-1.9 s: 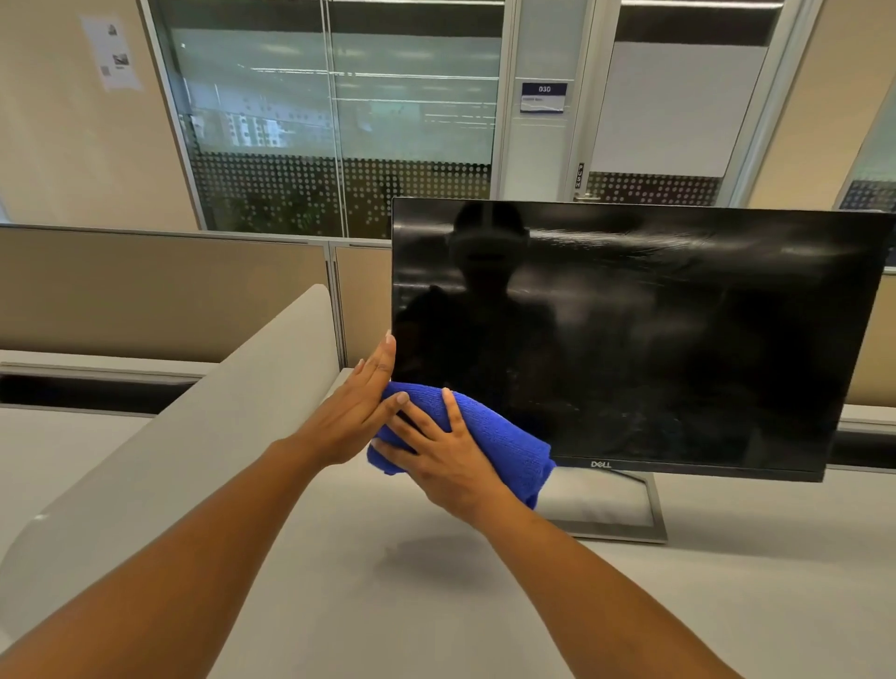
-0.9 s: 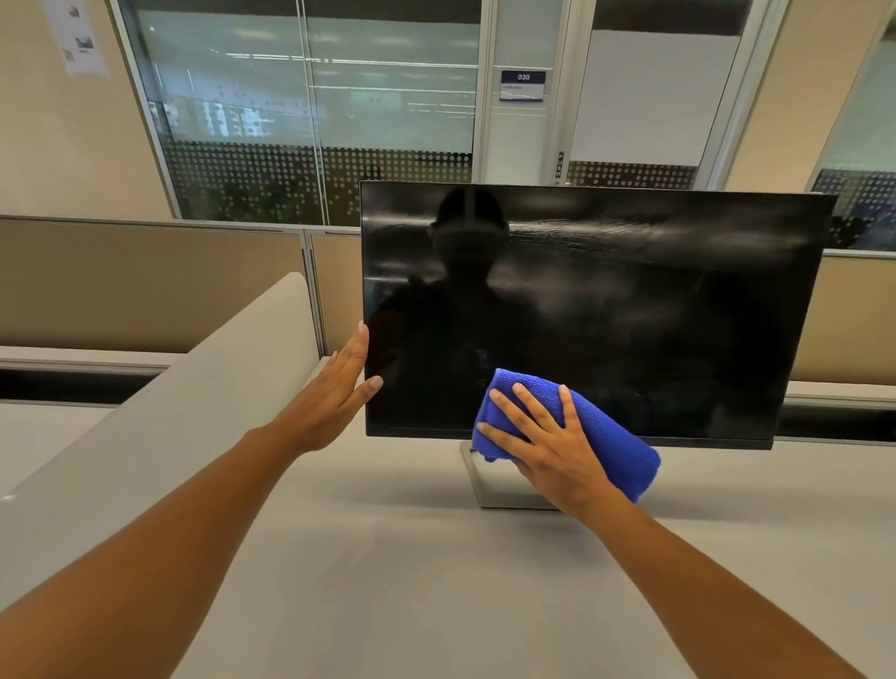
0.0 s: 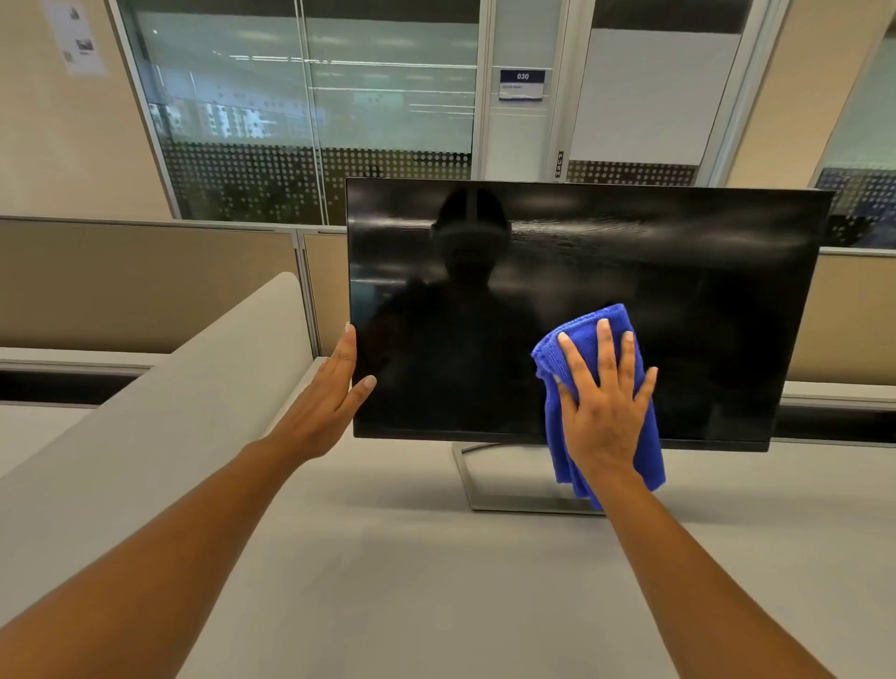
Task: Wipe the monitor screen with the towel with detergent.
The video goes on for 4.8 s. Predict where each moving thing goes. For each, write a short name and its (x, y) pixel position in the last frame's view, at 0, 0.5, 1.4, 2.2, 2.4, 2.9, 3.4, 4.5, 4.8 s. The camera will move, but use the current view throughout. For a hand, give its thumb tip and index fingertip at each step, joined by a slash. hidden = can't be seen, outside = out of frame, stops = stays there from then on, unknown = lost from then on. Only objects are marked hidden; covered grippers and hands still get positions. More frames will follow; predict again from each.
blue towel: (599, 402) (489, 429) (682, 447) (674, 442) (669, 442) (600, 439) (727, 442) (738, 405) (746, 436)
left hand: (373, 376)/(353, 323) (381, 412)/(356, 366) (434, 439)/(382, 393) (539, 492)/(473, 436) (526, 485)/(473, 436) (508, 482)/(474, 433) stops
right hand: (560, 375)/(570, 333) (445, 446)/(407, 408) (645, 463)/(617, 412) (636, 455)/(596, 417) (631, 457)/(593, 421) (564, 460)/(524, 426) (682, 410)/(696, 371) (695, 376)/(710, 336) (717, 400)/(741, 365)

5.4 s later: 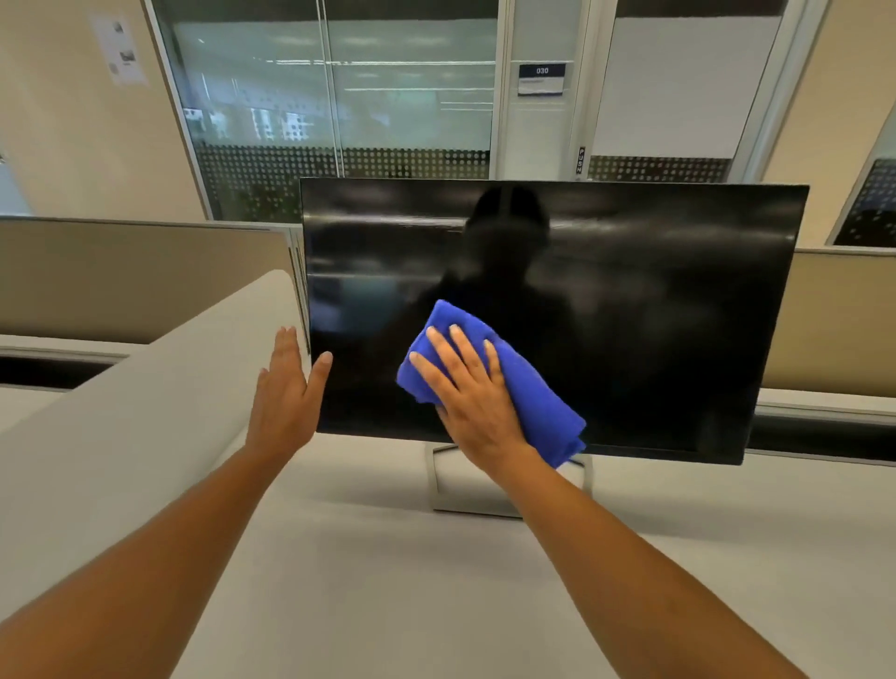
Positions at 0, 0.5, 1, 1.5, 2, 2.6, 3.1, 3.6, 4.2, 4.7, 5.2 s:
blue towel: (490, 384) (394, 390) (391, 321) (440, 229) (458, 396) (567, 223) (558, 415) (659, 260) (662, 392) (643, 255) (748, 329)
left hand: (327, 353)/(293, 323) (307, 192)/(306, 152) (300, 182)/(319, 166) (304, 179)/(321, 169) (323, 196)/(316, 166) (330, 193)/(317, 169) (333, 189)/(316, 172) (471, 196)/(454, 151) (498, 204)/(479, 166) stops
right hand: (446, 396)/(420, 352) (362, 410)/(324, 381) (338, 354)/(311, 301) (389, 229)/(366, 172) (438, 423)/(385, 403) (515, 252)/(475, 207) (538, 441)/(481, 424) (612, 263)/(566, 237) (625, 422)/(574, 388) (591, 257)/(561, 211) (707, 301)/(750, 239)

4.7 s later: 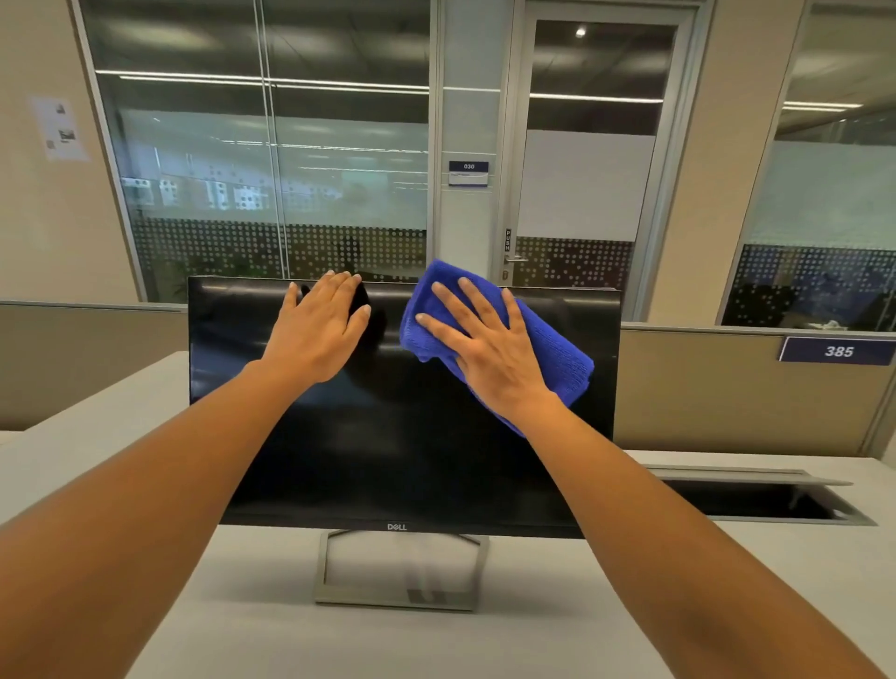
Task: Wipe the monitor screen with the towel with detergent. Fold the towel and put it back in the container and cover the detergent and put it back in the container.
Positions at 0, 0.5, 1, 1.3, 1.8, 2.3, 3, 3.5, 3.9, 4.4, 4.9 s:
blue towel: (497, 346) (590, 408) (489, 497) (340, 499) (255, 376) (480, 352) (493, 652) outside outside outside outside
left hand: (363, 304)/(355, 270) (363, 306)/(356, 271) (335, 296)/(337, 264) (221, 285)/(229, 266) (201, 269)/(225, 257) (226, 287)/(226, 259) (363, 459)/(345, 417) outside/(431, 629) outside/(471, 677) outside/(602, 606) outside
right hand: (455, 347)/(424, 309) (560, 383)/(582, 333) (456, 519)/(425, 466) (320, 531)/(271, 501) (230, 394)/(185, 367) (470, 339)/(462, 284) (492, 553)/(484, 505) outside/(517, 661) outside outside/(666, 647) outside

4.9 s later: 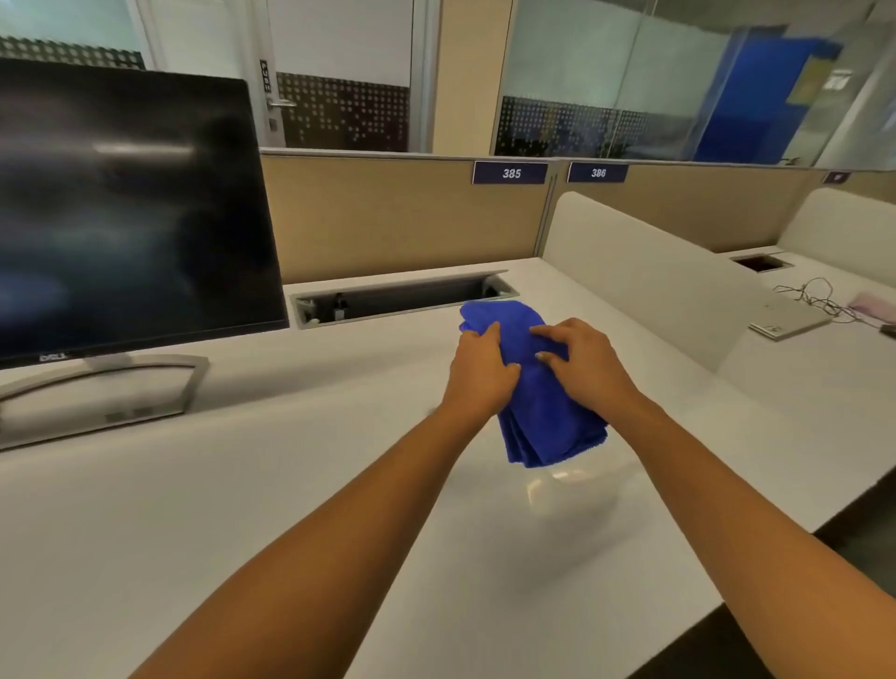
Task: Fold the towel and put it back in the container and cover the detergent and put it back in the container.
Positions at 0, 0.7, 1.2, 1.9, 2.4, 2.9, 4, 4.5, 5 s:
blue towel: (532, 384) (574, 426) (564, 430) (583, 430) stops
small white spray bottle: (425, 444) (425, 444) (425, 444) (425, 444) (425, 449) (410, 435) (415, 399) (510, 354) (493, 381)
small clear bottle cap: (374, 465) (374, 465) (374, 465) (368, 458) (364, 453) (368, 412) (390, 373) (523, 317) (496, 350)
left hand: (513, 356)/(495, 321) (533, 402)/(524, 394) (530, 397)/(514, 371) (378, 438)/(368, 423) (378, 447)/(364, 440) (361, 408)/(360, 399) (385, 360)/(388, 354) (409, 419)/(383, 410) (395, 463)/(366, 435)
right hand: (540, 348)/(530, 325) (557, 401)/(549, 395) (518, 432)/(520, 401) (420, 459)/(425, 411) (405, 453)/(411, 435) (397, 450)/(408, 419) (396, 404)/(407, 408) (497, 351)/(514, 330) (486, 391)/(490, 369)

